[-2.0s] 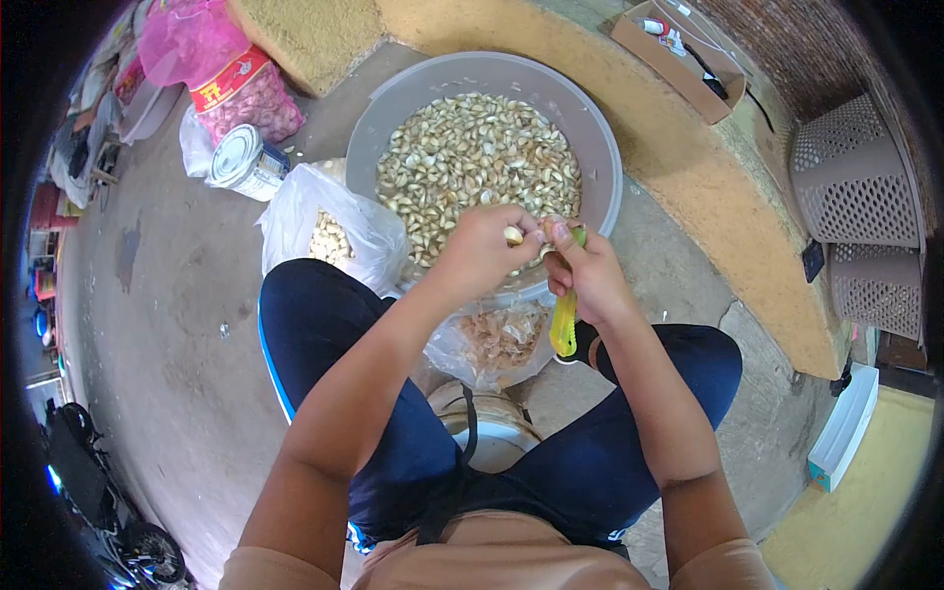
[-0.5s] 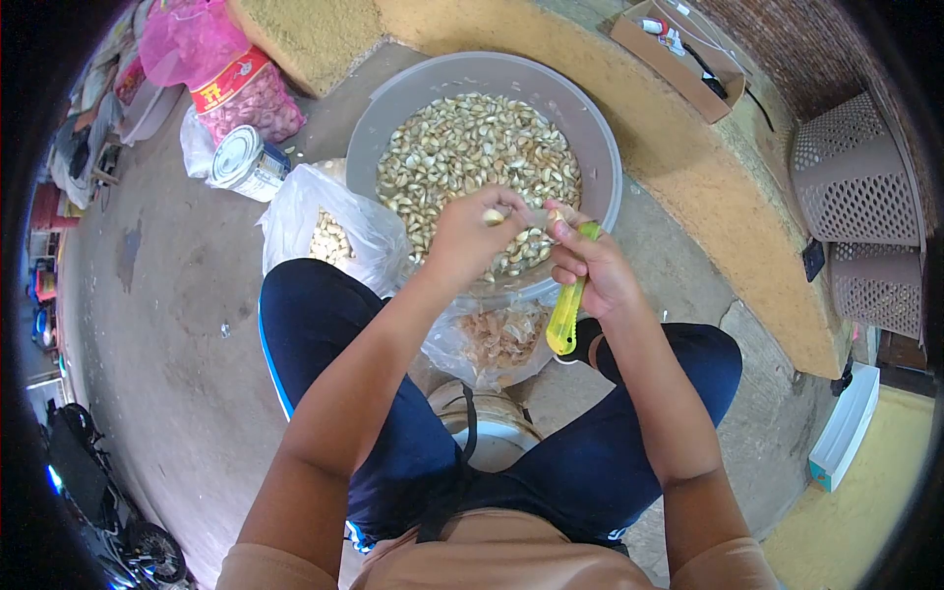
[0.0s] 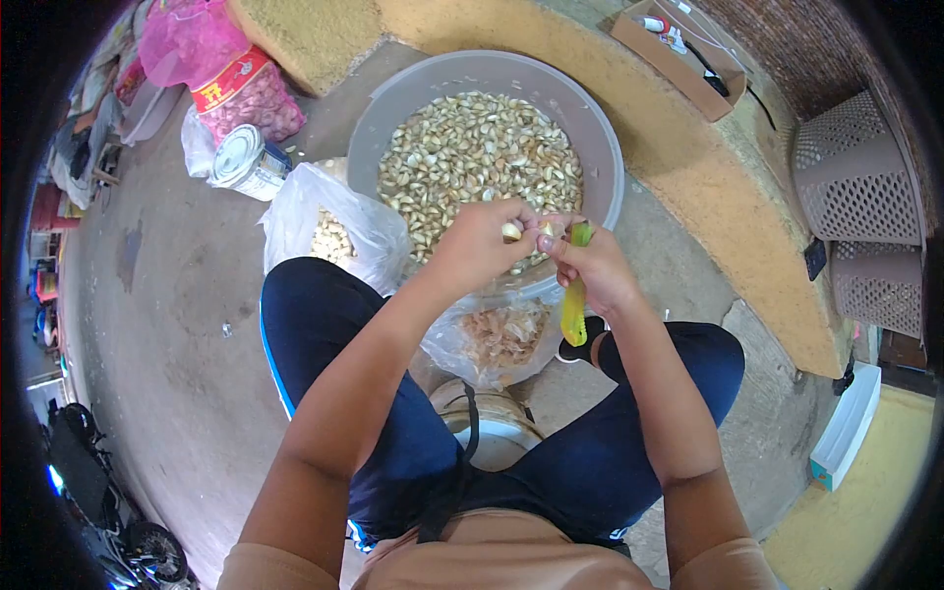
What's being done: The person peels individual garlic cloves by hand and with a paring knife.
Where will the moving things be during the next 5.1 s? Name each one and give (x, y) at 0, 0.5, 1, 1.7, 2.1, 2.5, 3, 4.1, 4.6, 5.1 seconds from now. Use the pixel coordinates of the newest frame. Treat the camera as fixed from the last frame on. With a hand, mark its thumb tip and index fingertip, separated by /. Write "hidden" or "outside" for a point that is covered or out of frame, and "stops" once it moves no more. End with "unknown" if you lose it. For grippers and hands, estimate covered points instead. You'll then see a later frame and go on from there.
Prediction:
yellow-green knife: (575, 288) (581, 291) (589, 285) (574, 251) (578, 248) (591, 267) (589, 271) (601, 290) (601, 296) (603, 301)
garlic clove: (547, 230) (548, 233) (560, 224) (545, 240) (544, 241) (549, 238) (545, 241) (569, 236) (566, 247) (552, 270)
garlic clove: (510, 230) (492, 214) (507, 227) (517, 239) (512, 231) (508, 230) (514, 234) (499, 230) (526, 313) (502, 254)
left hand: (536, 239)/(531, 229) (521, 229)/(518, 224) (538, 228)/(538, 220) (530, 255)/(526, 244) (530, 248)/(522, 239) (534, 244)/(528, 236) (534, 250)/(523, 242) (526, 244)/(516, 242) (526, 331)/(526, 321) (525, 269)/(520, 273)
right hand: (540, 239)/(540, 225) (547, 245)/(537, 230) (556, 233)/(553, 218) (544, 259)/(551, 229) (543, 259)/(547, 234) (543, 256)/(550, 229) (541, 260)/(544, 234) (575, 241)/(565, 227) (570, 257)/(565, 238) (559, 287)/(553, 266)

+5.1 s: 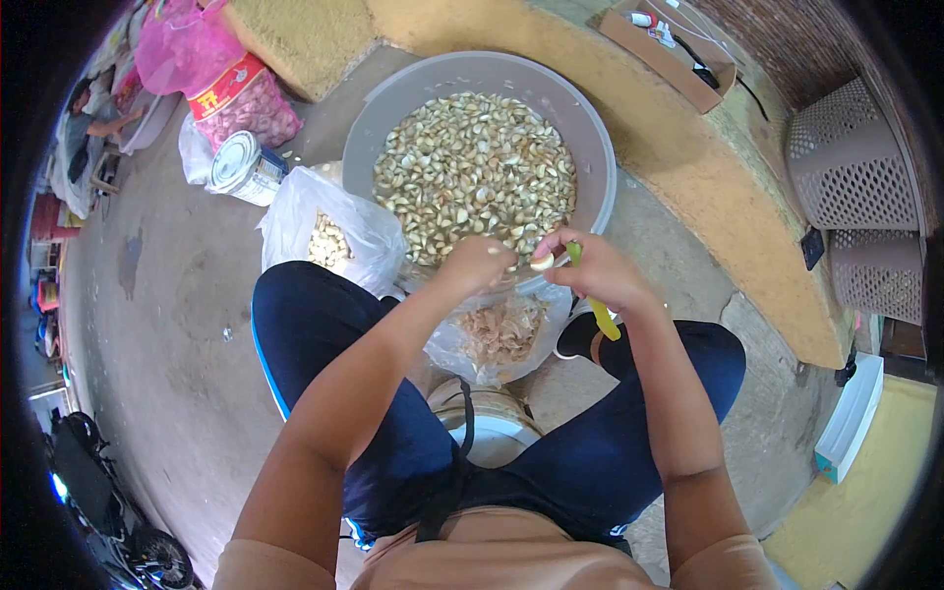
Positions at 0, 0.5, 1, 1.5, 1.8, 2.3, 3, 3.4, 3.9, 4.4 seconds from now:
yellow-green knife: (593, 292) (596, 287) (585, 286) (584, 287) (584, 289) (583, 285) (589, 285) (596, 321) (427, 221) (606, 295)
garlic clove: (541, 263) (547, 254) (539, 243) (543, 237) (543, 242) (563, 217) (560, 226) (559, 276) hidden hidden
garlic clove: (494, 249) (504, 248) (503, 247) (496, 233) (502, 235) (521, 260) (514, 314) (515, 303) (517, 286) (518, 265)
left hand: (517, 263)/(513, 268) (533, 253)/(534, 262) (534, 253)/(534, 256) (533, 243)/(530, 236) (529, 244)/(525, 238) (538, 275)/(536, 265) (511, 334)/(512, 324) (515, 355)/(513, 342) (515, 366)/(512, 352) (528, 229)/(520, 282)
right hand: (548, 279)/(543, 259) (549, 273)/(545, 250) (540, 258)/(540, 241) (548, 243)/(540, 236) (548, 244)/(540, 237) (572, 218)/(559, 213) (563, 227)/(558, 225) (557, 278)/(566, 283) (404, 237)/(417, 223) (557, 258)/(556, 251)

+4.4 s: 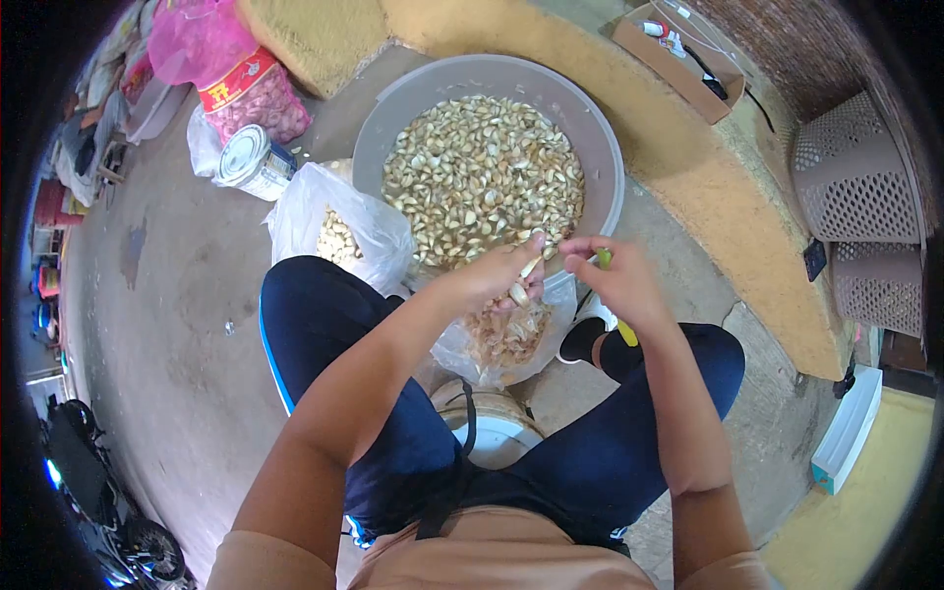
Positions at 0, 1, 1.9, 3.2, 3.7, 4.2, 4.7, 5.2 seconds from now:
yellow-green knife: (615, 299) (594, 289) (582, 293) (586, 280) (583, 281) (584, 291) (586, 250) (600, 288)
garlic clove: (529, 267) (560, 235) (546, 239) (547, 234) (550, 232) (550, 237) (560, 242) (565, 266)
garlic clove: (518, 294) hidden hidden hidden hidden hidden hidden (496, 278)
left hand: (540, 232)/(530, 284) (546, 240)/(547, 230) (532, 244)/(521, 240) (539, 243)/(528, 241) (534, 238)/(527, 233) (534, 227)/(527, 224) (547, 251)/(535, 249) (541, 263)/(533, 266)
right hand: (568, 262)/(567, 254) (564, 237)/(574, 231) (552, 243)/(538, 239) (549, 243)/(552, 227) (547, 247)/(545, 229) (553, 249)/(540, 226) (553, 253)/(554, 233) (563, 278)/(550, 261)

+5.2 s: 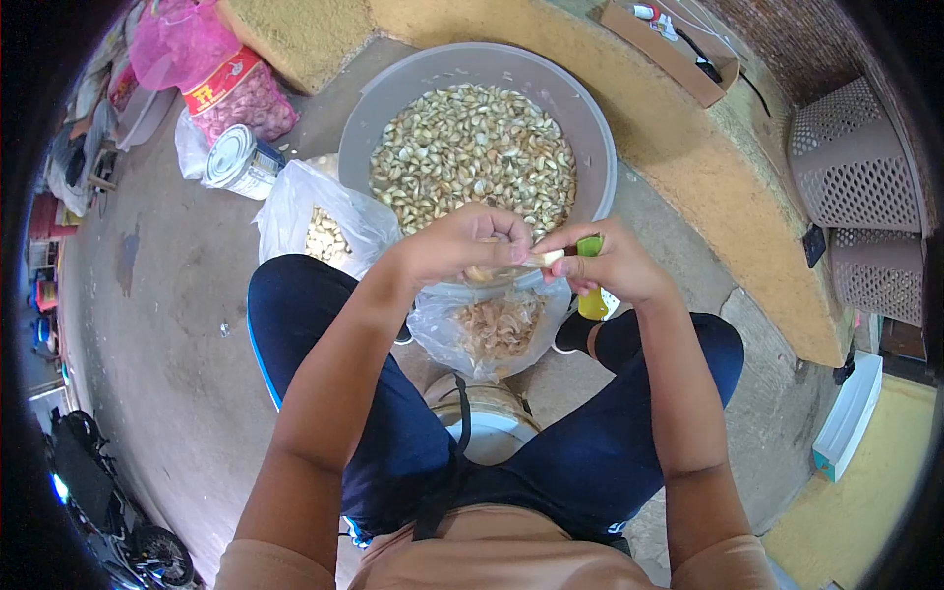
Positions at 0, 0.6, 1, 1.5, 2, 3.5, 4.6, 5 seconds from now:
yellow-green knife: (590, 280) (612, 272) (601, 270) (590, 242) (591, 269) (624, 255) (564, 240) (567, 236)
garlic clove: (552, 258) (569, 236) (554, 247) (560, 243) (546, 222) (534, 234) (535, 228) (531, 226)
garlic clove: (479, 273) hidden hidden hidden (503, 260) hidden hidden hidden
left hand: (525, 256)/(519, 260) (529, 275)/(527, 272) (525, 338)/(519, 327) (533, 237)/(526, 234) (531, 229)/(528, 232) (522, 242)/(515, 233) (524, 229)/(520, 224) (522, 226)/(525, 228)
right hand: (550, 271)/(536, 253) (566, 262)/(554, 236) (553, 269)/(540, 242) (557, 265)/(551, 241) (545, 242)/(546, 220) (539, 253)/(549, 239) (539, 243)/(544, 226) (531, 241)/(540, 223)

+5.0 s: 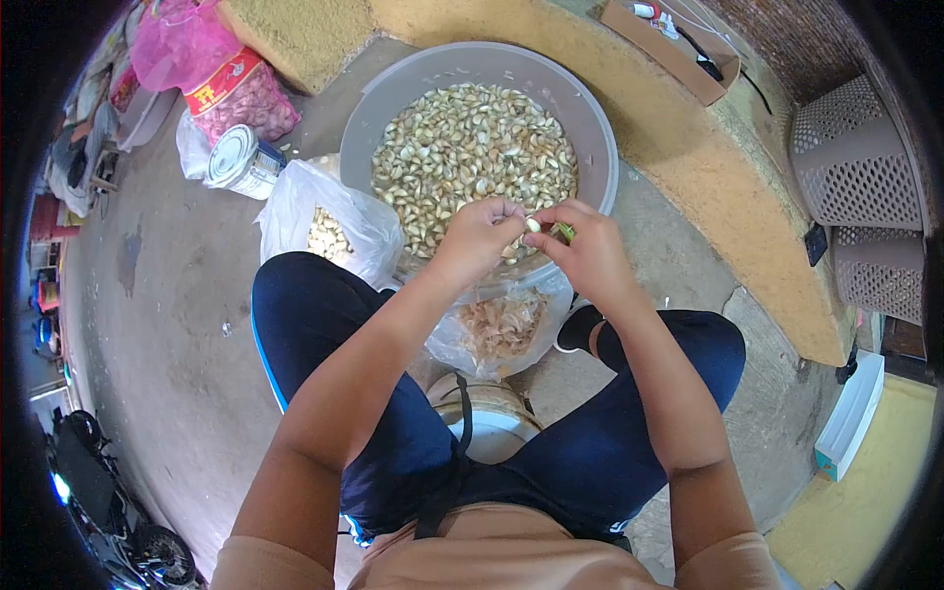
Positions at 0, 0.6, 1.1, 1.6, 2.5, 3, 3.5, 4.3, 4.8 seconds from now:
yellow-green knife: (568, 235) (571, 264) (583, 265) (590, 274) (445, 230) (556, 226) (579, 266) (586, 292) (578, 296)
garlic clove: (533, 224) (548, 206) (557, 209) (548, 233) hidden hidden hidden hidden hidden
garlic clove: hidden hidden hidden hidden hidden (513, 295) (526, 261) (547, 230) (535, 239)
left hand: (523, 224)/(527, 226) (508, 219)/(515, 224) (532, 246)/(523, 251) (546, 267)/(518, 275) (512, 335)/(512, 311) (520, 283)/(523, 293) (526, 246)/(532, 246) (531, 240)/(531, 225) (525, 246)/(520, 241)
right hand: (533, 240)/(541, 222) (551, 207)/(544, 201) (561, 210)/(548, 201) (551, 234)/(541, 229) (436, 245)/(444, 234) (529, 229)/(529, 218) (537, 273)/(542, 253) (564, 230)/(555, 228) (541, 240)/(535, 247)

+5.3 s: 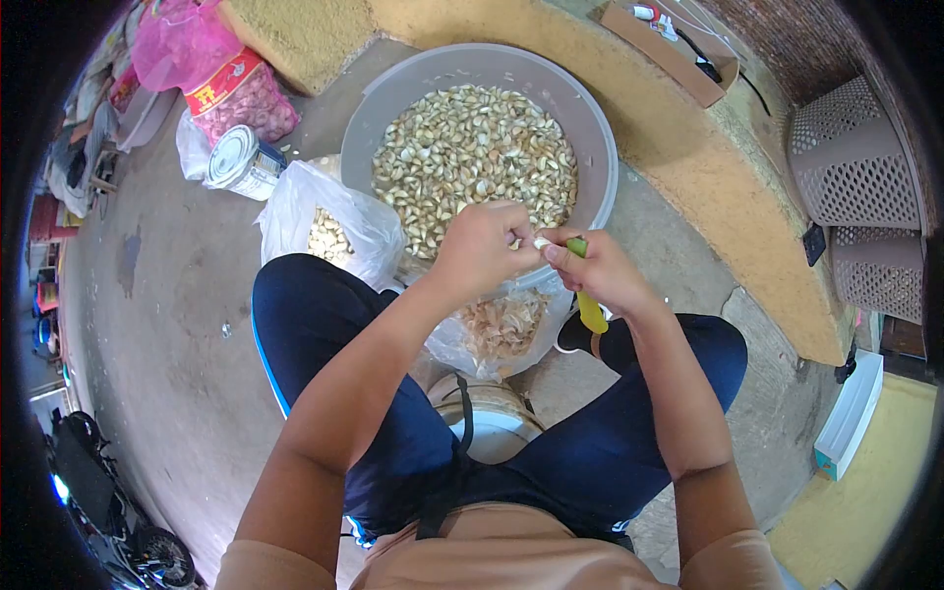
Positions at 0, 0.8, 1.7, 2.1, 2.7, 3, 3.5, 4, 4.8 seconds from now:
yellow-green knife: (584, 291) (601, 287) (602, 304) (570, 305) (568, 240) (570, 287) (576, 283) (586, 277) (584, 279)
garlic clove: (541, 243) (539, 239) (541, 263) (539, 240) (535, 223) (535, 227) (549, 222) (542, 212) (542, 206)
left hand: (526, 251)/(517, 243) (532, 255)/(538, 239) (531, 267)/(521, 261) (535, 246)/(522, 249) (520, 225)/(504, 248) (517, 218)/(515, 240) (536, 224)/(527, 224) (528, 216)/(526, 216) (541, 218)/(538, 213)
right hand: (544, 251)/(534, 247) (562, 236)/(558, 251) (545, 265)/(549, 277) (543, 230)/(533, 247) (536, 222)/(531, 220) (542, 221)/(527, 226) (562, 213)/(552, 211) (554, 222)/(553, 212) (559, 233)/(554, 234)

